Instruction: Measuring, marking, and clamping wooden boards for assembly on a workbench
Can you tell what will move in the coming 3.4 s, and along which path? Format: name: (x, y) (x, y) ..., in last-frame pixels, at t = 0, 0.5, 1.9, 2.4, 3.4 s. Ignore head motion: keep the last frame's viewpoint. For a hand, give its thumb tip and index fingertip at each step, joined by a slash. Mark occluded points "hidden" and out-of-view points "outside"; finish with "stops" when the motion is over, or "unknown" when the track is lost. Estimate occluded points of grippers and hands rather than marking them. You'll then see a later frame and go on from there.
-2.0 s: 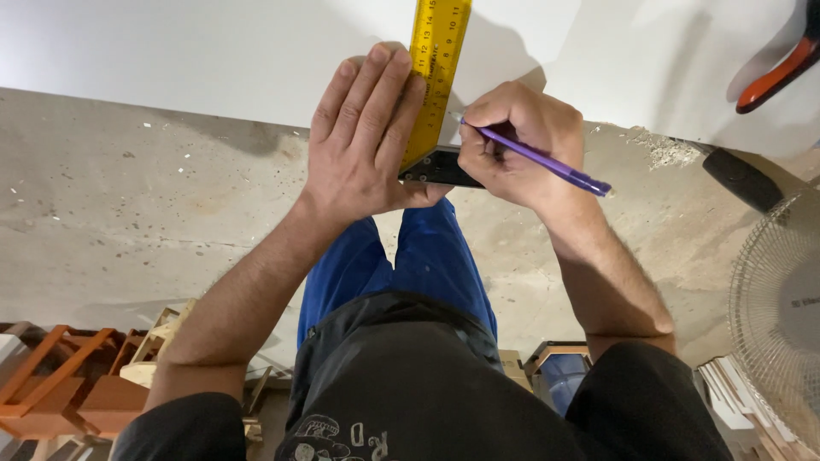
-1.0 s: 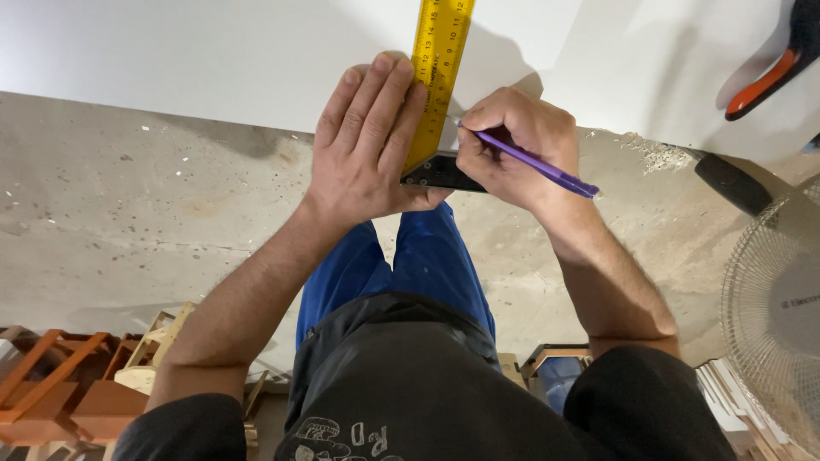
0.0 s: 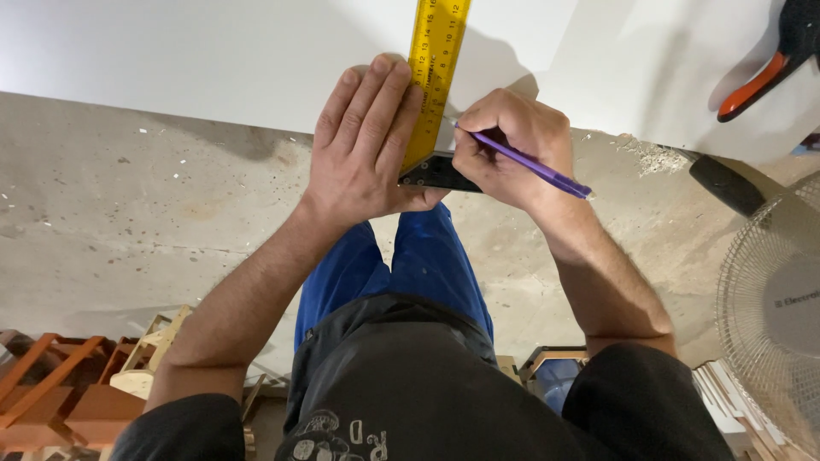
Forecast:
yellow try square with black handle: (430, 87) (428, 87) outside outside outside
purple mechanical pencil: (523, 160) (519, 159) (740, 269) outside hidden
left hand: (452, 199)/(417, 89) (452, 198)/(414, 89) (378, 243)/(317, 175) outside unknown
right hand: (462, 122)/(472, 129) (461, 122)/(469, 127) (634, 117)/(675, 99) outside outside

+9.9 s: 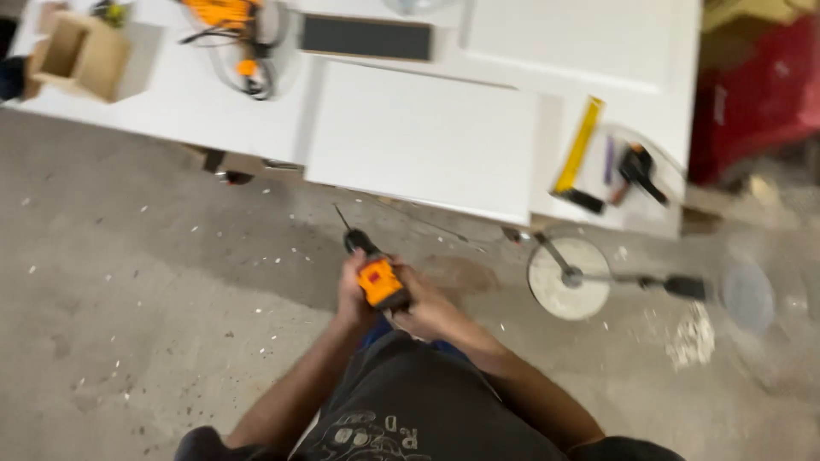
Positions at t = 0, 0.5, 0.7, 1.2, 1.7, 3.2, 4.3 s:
orange and black cordless drill: (378, 278) (145, 95) (148, 83) (153, 77) stops
white laminated board: (423, 138) (423, 138) (417, 135) (417, 149) (421, 161) (311, 78) (573, 52)
left hand: (354, 252)/(377, 259) (85, 66)/(112, 58) (91, 55)/(108, 45) (100, 45)/(123, 38) (262, 128)/(258, 134) outside (490, 22)/(468, 28)
right hand: (391, 310)/(390, 266) (437, 214)/(434, 222) (446, 194)/(440, 213) (438, 200)/(429, 211) (413, 209)/(426, 215) (421, 144)/(445, 163) (675, 63)/(680, 74)

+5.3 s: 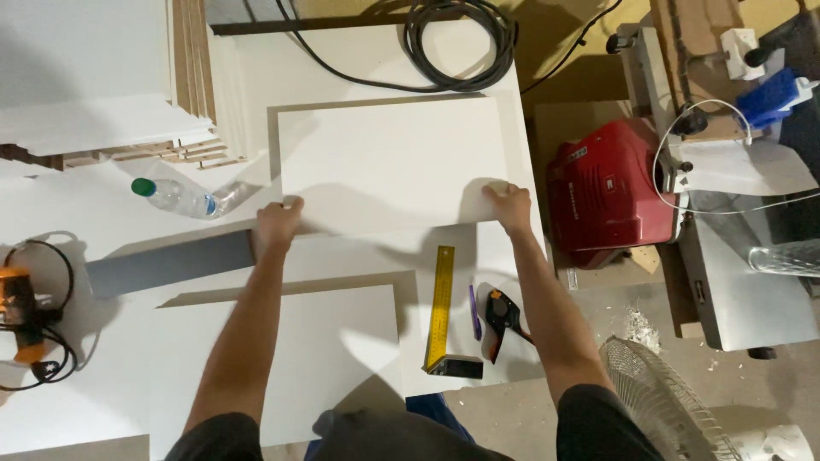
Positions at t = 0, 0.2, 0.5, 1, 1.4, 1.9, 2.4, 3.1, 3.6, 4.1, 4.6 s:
white laminated board: (392, 165) (391, 166) (391, 165) (381, 218) (340, 396) outside outside outside outside outside outside
white laminated board: (391, 157) (391, 161) (392, 167) (384, 217) (346, 386) outside outside hidden hidden hidden hidden
left hand: (302, 199)/(286, 211) (308, 203)/(286, 210) (305, 193)/(279, 205) (265, 225)/(249, 234) (216, 374)/(213, 355) outside outside outside outside outside outside
right hand: (484, 186)/(500, 187) (489, 183)/(503, 187) (492, 166)/(510, 183) (492, 229)/(506, 251) outside outside outside outside outside outside outside

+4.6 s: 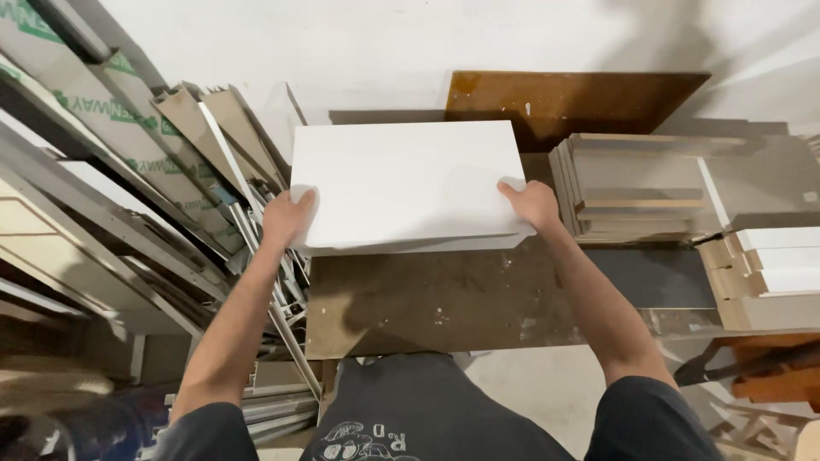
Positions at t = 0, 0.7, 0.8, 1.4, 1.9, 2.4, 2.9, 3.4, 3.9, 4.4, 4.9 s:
white laminated board: (409, 182) (411, 176) (410, 176) (411, 174) (409, 173) (409, 174) (398, 173) (362, 178) (355, 175) (361, 175) (370, 176)
left hand: (313, 194)/(296, 198) (312, 247)/(297, 210) (315, 250)/(298, 210) (307, 248)/(297, 209) (305, 246)/(293, 213) (305, 245)/(292, 211) (306, 244)/(295, 231) (297, 241)/(288, 235) (288, 248)/(278, 243) (289, 252)/(281, 241) (334, 293)/(329, 298)
right hand: (494, 187)/(522, 197) (522, 237)/(531, 206) (522, 238)/(531, 206) (522, 237)/(531, 207) (529, 239)/(527, 207) (526, 233)/(525, 205) (525, 237)/(540, 229) (522, 237)/(534, 227) (520, 239)/(530, 228) (526, 240)/(538, 230) (496, 350)/(499, 364)

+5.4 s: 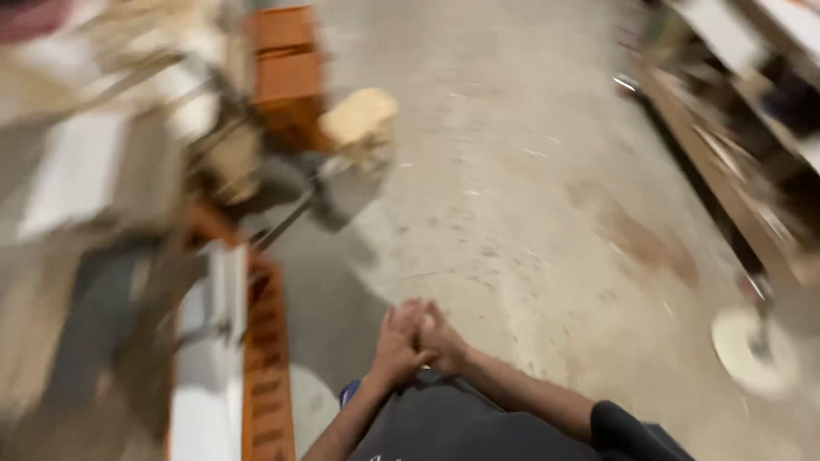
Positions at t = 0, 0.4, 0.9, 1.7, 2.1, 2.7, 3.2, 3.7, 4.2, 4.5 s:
left hand: (432, 345)/(425, 301) (497, 219)/(514, 225) (623, 124)/(616, 136) (766, 78)/(748, 91) (794, 72)/(777, 81) (815, 55)/(809, 56) (815, 55)/(808, 57) (816, 54)/(808, 56) outside outside
right hand: (431, 300)/(387, 309) (504, 240)/(509, 216) (601, 252)/(606, 260) (785, 155)/(779, 164) outside outside outside outside outside outside

